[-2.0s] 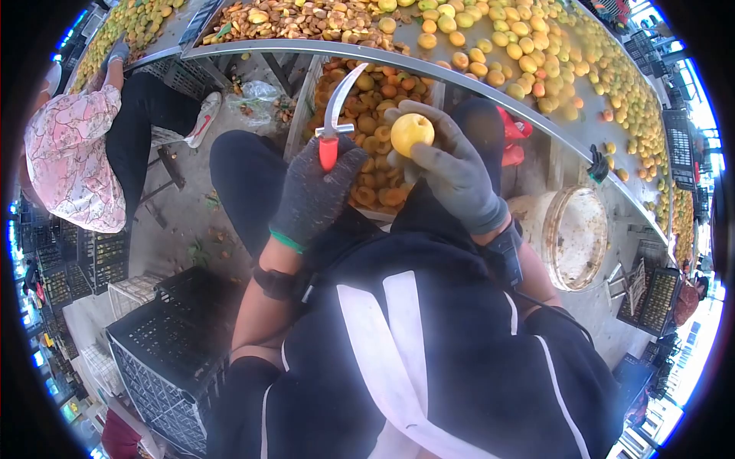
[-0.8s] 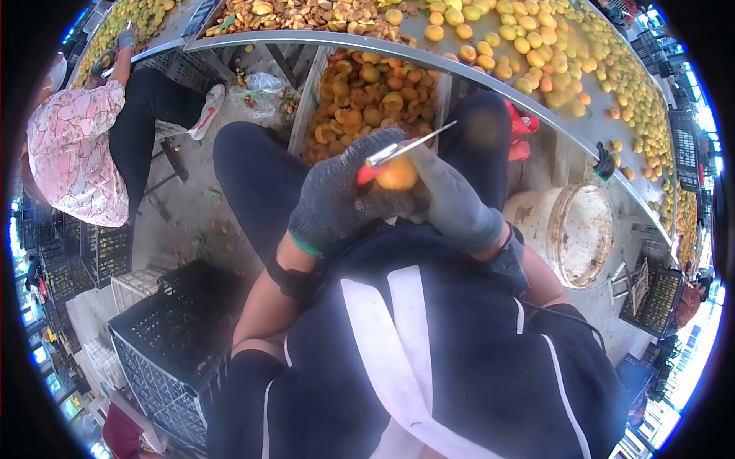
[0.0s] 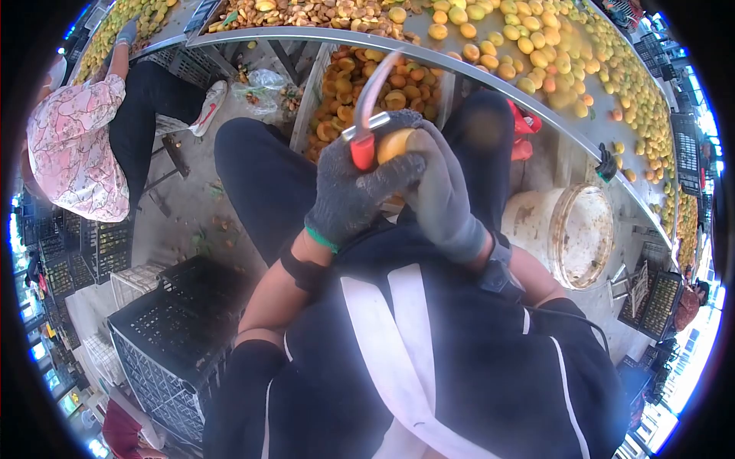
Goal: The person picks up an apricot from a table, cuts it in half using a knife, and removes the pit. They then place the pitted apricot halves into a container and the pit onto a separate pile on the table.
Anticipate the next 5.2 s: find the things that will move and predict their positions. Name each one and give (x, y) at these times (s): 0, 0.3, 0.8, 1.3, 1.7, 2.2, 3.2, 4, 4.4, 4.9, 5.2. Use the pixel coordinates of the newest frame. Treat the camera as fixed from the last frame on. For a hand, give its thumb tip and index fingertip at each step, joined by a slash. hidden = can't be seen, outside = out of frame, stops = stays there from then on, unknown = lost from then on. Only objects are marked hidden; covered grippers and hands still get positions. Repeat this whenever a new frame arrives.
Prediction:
red-handled curved knife: (363, 131) (340, 120) (333, 118) (370, 159) (383, 171) (389, 184) (388, 142) (411, 140) (408, 154) (401, 140) (413, 147)
yellow-orange apricot: (397, 149) (395, 144) (422, 134) (447, 138) (453, 152) (444, 153) (429, 122) (446, 120) (444, 133) (431, 130) (443, 131)
left hand: (420, 167)/(411, 125) (415, 160)/(409, 117) (365, 140)/(373, 121) (386, 181)/(386, 150) (395, 190)/(389, 149) (394, 201)/(388, 176) (379, 154)/(375, 132) (407, 157)/(398, 101) (417, 166)/(416, 115) (397, 157)/(402, 90) (412, 165)/(424, 100)
right hand: (403, 156)/(390, 132) (416, 139)/(391, 128) (442, 118)/(415, 120) (437, 167)/(436, 111) (425, 186)/(429, 124) (425, 182)/(423, 126) (420, 121)/(412, 96) (420, 129)/(430, 105) (410, 146)/(423, 100) (437, 115)/(415, 103) (443, 121)/(421, 96)

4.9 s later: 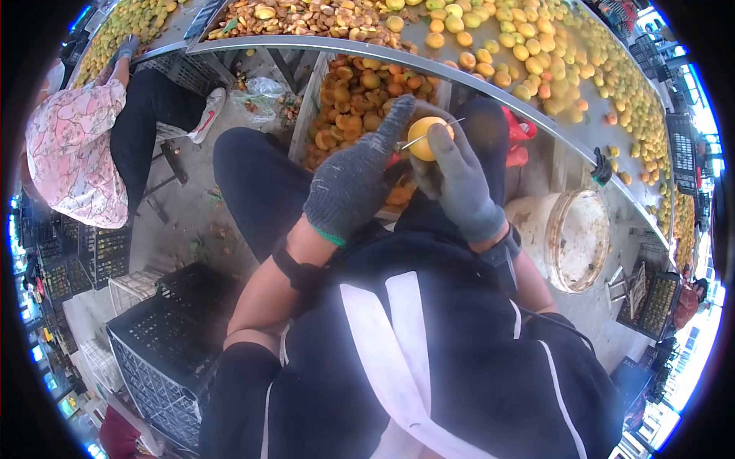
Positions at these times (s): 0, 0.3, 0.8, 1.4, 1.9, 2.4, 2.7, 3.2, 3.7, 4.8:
red-handled curved knife: (401, 149) (412, 156) (390, 164) (383, 162) (360, 161) (380, 187) (384, 177) (391, 173) (398, 173) (368, 150)
yellow-orange apricot: (430, 139) (442, 140) (413, 152) (384, 211) (419, 149) (420, 163) (418, 160) (422, 158) (422, 156) (419, 145)
left hand: (396, 166)/(402, 100) (411, 173)/(423, 110) (381, 176)/(395, 126) (393, 192)/(395, 149) (371, 171)/(366, 141) (371, 195)/(377, 174) (379, 190)/(378, 163) (391, 188)/(386, 162) (396, 186)/(390, 161) (390, 173)/(378, 150)
right hand: (436, 125)/(414, 113) (442, 131)/(420, 106) (403, 151)/(400, 145) (380, 229)/(368, 193) (445, 135)/(413, 132) (423, 167)/(406, 137) (401, 168)/(403, 140) (401, 173)/(410, 140) (413, 165)/(412, 137) (433, 136)/(412, 142)

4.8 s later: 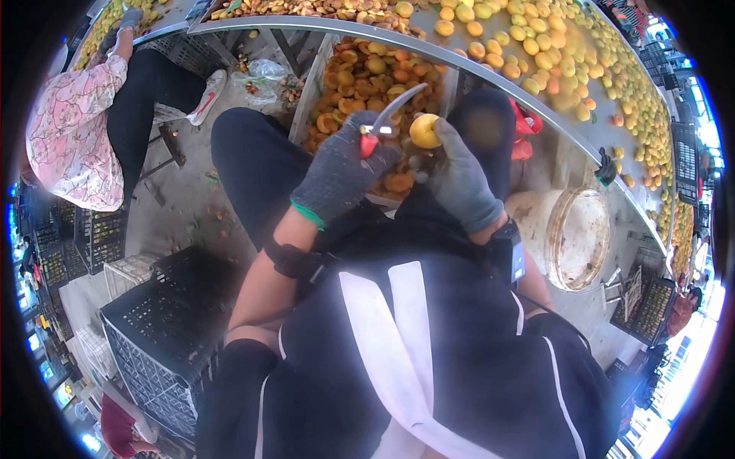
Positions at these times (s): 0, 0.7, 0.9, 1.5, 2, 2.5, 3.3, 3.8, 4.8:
red-handled curved knife: (373, 133) (379, 126) (386, 130) (374, 142) (396, 184) (367, 164) (370, 133) (371, 122) (339, 95)
yellow-orange apricot: (426, 131) (406, 151) (405, 148) (404, 150) (418, 163) (405, 162) (417, 156) (411, 166) (397, 193)
left hand: (395, 158)/(384, 134) (416, 145)/(414, 125) (420, 149)/(418, 130) (426, 165)/(417, 122) (429, 187)/(420, 134) (416, 184)/(410, 138) (350, 103)/(357, 115) (386, 135)/(362, 107) (358, 98)/(382, 80)
right hand: (441, 123)/(419, 127) (425, 138)/(404, 134) (426, 127)/(401, 129) (428, 126)/(399, 145) (432, 145)/(400, 157) (423, 132)/(390, 140) (420, 128)/(392, 131) (405, 110)/(399, 102) (377, 179)/(364, 185)

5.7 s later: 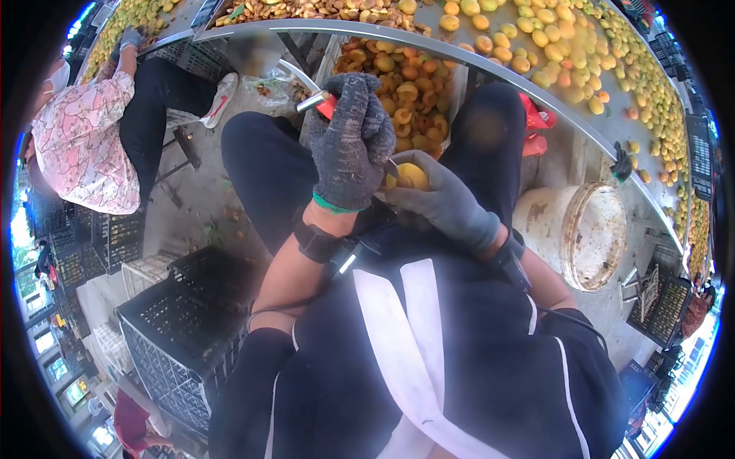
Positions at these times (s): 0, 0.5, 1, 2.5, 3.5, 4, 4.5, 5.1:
red-handled curved knife: (320, 101) (326, 107) (357, 111) (282, 83) (357, 96) (409, 109) (451, 130) (434, 148)
yellow-orange apricot: (407, 179) (407, 181) (407, 190) (386, 8) hidden hidden hidden hidden
greenish-yellow apricot: hidden hidden hidden hidden (544, 77) (479, 88) (482, 108) (464, 148)
left hand: (360, 85)/(367, 82) (366, 89)/(373, 85) (399, 107)/(402, 104) (302, 72)/(305, 74) (379, 105)/(376, 108) (421, 114)/(412, 105) (439, 148)/(443, 143) (433, 172)/(425, 143)
right hand: (389, 193)/(387, 177) (388, 194)/(389, 173) (382, 204)/(383, 178) outside/(372, 4) (537, 81)/(546, 72) (468, 89)/(458, 65) (502, 98)/(474, 98) (436, 161)/(439, 137)

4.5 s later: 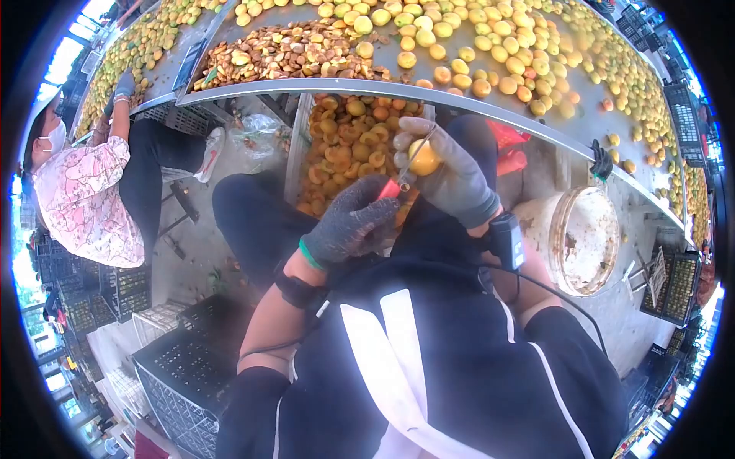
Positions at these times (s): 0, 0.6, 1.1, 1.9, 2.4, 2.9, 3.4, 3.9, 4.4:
red-handled curved knife: (401, 181) (390, 199) (376, 205) (380, 228) (378, 206) (329, 184) (362, 222) (357, 228) (340, 221)
greenish-yellow apricot: (424, 157) (416, 196) (413, 208) (405, 224) (403, 212) (426, 176) (421, 189) (418, 190) (444, 179)
left hand: (389, 203)/(397, 194) (392, 221)/(381, 196) (384, 223)/(373, 203) (382, 250)/(376, 221) (390, 234)/(385, 213) (357, 216)/(339, 179) (383, 242)/(371, 210) (380, 239)/(370, 217) (360, 230)/(355, 215)
right hand: (442, 144)/(415, 149) (391, 212)/(393, 189) (393, 242)/(390, 198) (385, 251)/(385, 212) (392, 227)/(390, 197) (442, 184)/(414, 146) (410, 214)/(412, 170) (433, 193)/(408, 163) (479, 160)/(422, 162)

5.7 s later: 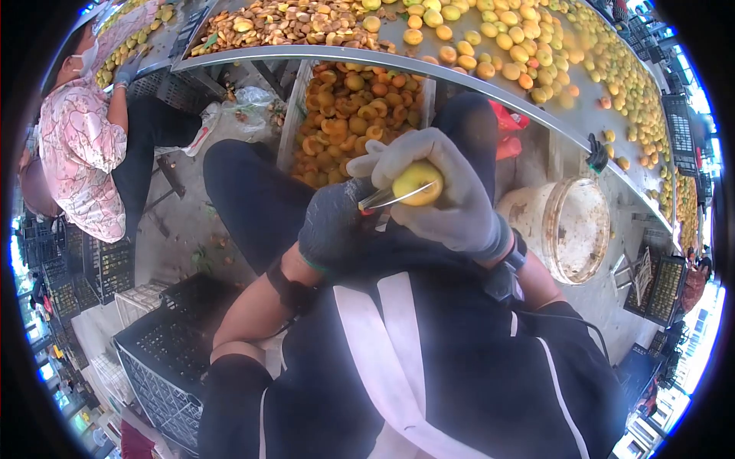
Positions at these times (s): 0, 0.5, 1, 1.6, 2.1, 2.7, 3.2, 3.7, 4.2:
red-handled curved knife: (374, 204) (365, 175) (372, 160) (365, 152) (360, 141) (366, 139) (355, 141) (346, 148) (347, 148)
greenish-yellow apricot: (417, 184) (406, 152) (392, 141) (381, 134) (372, 130) (374, 123) (366, 120) (356, 133) (355, 130)
left hand: (385, 212)/(388, 188) (380, 183)/(378, 157) (385, 171)/(378, 152) (388, 171)/(375, 148) (369, 158)/(358, 132) (365, 155)/(352, 136) (364, 157)/(350, 135) (353, 164)/(339, 151) (358, 167)/(343, 153)
right hand: (398, 213)/(395, 171) (375, 176)/(381, 135) (364, 164)/(359, 125) (380, 152)/(365, 106) (384, 127)/(355, 99) (378, 125)/(367, 93) (370, 133)/(360, 104) (365, 134)/(352, 114) (362, 129)/(347, 117)

